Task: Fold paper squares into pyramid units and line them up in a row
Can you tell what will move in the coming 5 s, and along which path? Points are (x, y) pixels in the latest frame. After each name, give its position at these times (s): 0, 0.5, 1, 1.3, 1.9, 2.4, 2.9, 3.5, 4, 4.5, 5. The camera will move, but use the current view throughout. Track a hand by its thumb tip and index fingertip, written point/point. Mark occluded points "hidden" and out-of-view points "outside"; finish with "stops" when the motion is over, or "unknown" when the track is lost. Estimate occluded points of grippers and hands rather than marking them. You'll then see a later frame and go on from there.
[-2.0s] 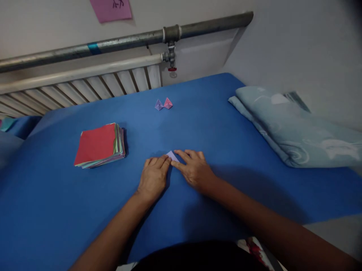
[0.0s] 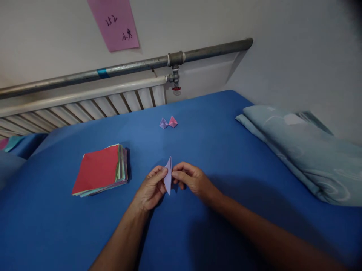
lavender folded paper: (168, 175) (167, 178) (170, 179) (172, 178) (175, 173) (177, 171) (174, 172) (172, 172) (173, 174) (171, 174) (172, 178)
left hand: (170, 167)/(167, 174) (169, 170)/(167, 175) (171, 171)/(170, 175) (171, 171)/(167, 177) (176, 181)/(173, 179) (173, 176)/(171, 173) (173, 180)/(172, 176) (171, 178)/(172, 177) (167, 176)/(169, 174) (170, 174)/(167, 173) (171, 172)/(172, 173)
right hand: (172, 172)/(173, 175) (171, 173)/(172, 178) (174, 169)/(173, 174) (174, 175)/(172, 171) (179, 171)/(180, 173) (179, 169)/(179, 170) (179, 173)/(178, 175) (177, 174)/(176, 175) (180, 173)/(173, 170) (179, 172)/(175, 173) (174, 176)/(176, 168)

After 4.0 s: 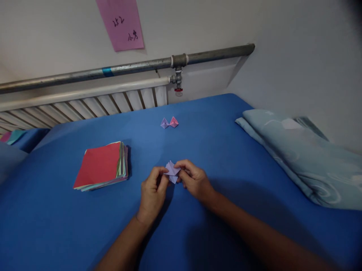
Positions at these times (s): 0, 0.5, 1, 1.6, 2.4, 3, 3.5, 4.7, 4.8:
lavender folded paper: (173, 172) (171, 172) (172, 176) (168, 176) (169, 177) (173, 192) (173, 192) (171, 191) (170, 191)
left hand: (166, 174)/(168, 172) (170, 172)/(166, 171) (171, 170)/(171, 171) (166, 168)/(166, 173) (165, 168)/(164, 175) (175, 179)/(172, 186) (175, 178)/(174, 183) (166, 199)/(171, 193) (168, 200)/(170, 192)
right hand: (179, 171)/(173, 169) (179, 170)/(174, 171) (173, 174)/(175, 166) (170, 184)/(172, 180) (169, 182)/(171, 187) (177, 177)/(177, 181) (175, 187)/(171, 178) (178, 192)/(171, 189) (177, 194)/(171, 189)

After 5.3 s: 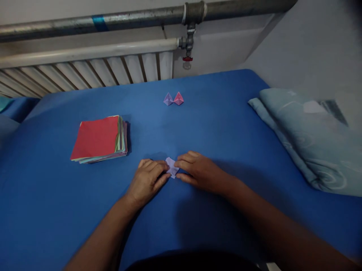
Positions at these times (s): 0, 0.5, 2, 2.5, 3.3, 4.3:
lavender folded paper: (172, 168) (172, 167) (172, 167) (171, 168) (172, 168) (175, 154)
left hand: (170, 174)/(170, 170) (168, 172)/(171, 166) (166, 165)/(168, 165) (166, 163)/(167, 162) (163, 167)/(169, 164) (175, 157)/(168, 157)
right hand: (178, 175)/(174, 168) (180, 171)/(175, 170) (177, 164)/(177, 167) (177, 162)/(177, 165) (183, 162)/(180, 164) (182, 154)/(182, 150)

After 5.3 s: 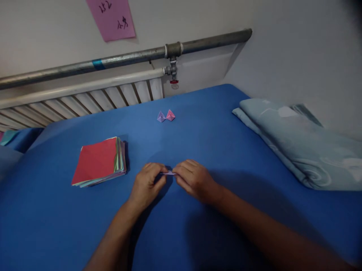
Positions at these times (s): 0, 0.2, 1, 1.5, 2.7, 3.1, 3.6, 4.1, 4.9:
lavender folded paper: (169, 173) (171, 170) (173, 181) (173, 180) (174, 180) (174, 181) (173, 180) stops
left hand: (166, 174)/(170, 173) (165, 172)/(169, 173) (168, 186)/(172, 182) (169, 186)/(176, 184) (170, 189)/(176, 186) (171, 189)/(175, 186) (171, 189)/(176, 186) (171, 186)/(176, 181) (171, 180)/(173, 180)
right hand: (175, 174)/(172, 174) (176, 173)/(172, 172) (182, 183)/(177, 183) (181, 184)/(176, 186) (185, 187)/(177, 184) (183, 187)/(177, 182) (182, 189)/(177, 183) (182, 185)/(180, 185) (180, 180)/(179, 181)

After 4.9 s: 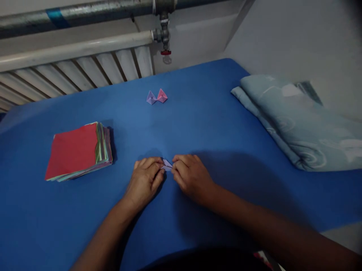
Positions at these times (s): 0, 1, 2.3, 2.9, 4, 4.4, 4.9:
lavender folded paper: (167, 166) (166, 166) (172, 169) (169, 166) (156, 159) (153, 157) (154, 160)
left hand: (163, 169)/(165, 168) (160, 164)/(161, 164) (168, 169)/(172, 168) (166, 168)/(170, 166) (156, 157)/(153, 154) (156, 160)/(150, 154) (161, 165)/(153, 154)
right hand: (173, 168)/(172, 169) (172, 166)/(174, 170) (176, 160)/(175, 159) (175, 155)/(175, 156) (162, 155)/(154, 156) (164, 158)/(156, 159) (156, 161)/(159, 162)

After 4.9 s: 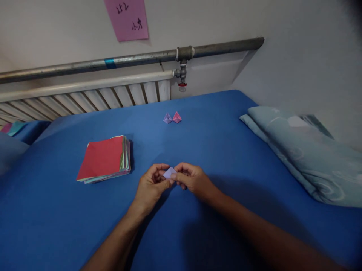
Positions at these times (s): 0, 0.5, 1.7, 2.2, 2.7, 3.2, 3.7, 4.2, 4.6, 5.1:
lavender folded paper: (170, 174) (172, 178) (170, 169) (170, 171) (169, 171) (170, 171) (171, 173) (174, 179) stops
left hand: (176, 179)/(169, 168) (177, 179)/(174, 172) (165, 175)/(167, 170) (166, 178)/(169, 172) (168, 179)/(168, 170) (168, 176)/(169, 172) (168, 177)/(172, 174) (170, 181)/(173, 181) (172, 182)/(174, 180) (170, 178)/(170, 181)
right hand: (171, 175)/(173, 176) (172, 174)/(173, 177) (176, 175)/(173, 173) (176, 177)/(172, 174) (175, 178)/(172, 173) (174, 176)/(172, 172) (176, 175)/(172, 176) (179, 179)/(175, 181) (179, 180)/(177, 181) (179, 176)/(178, 179)

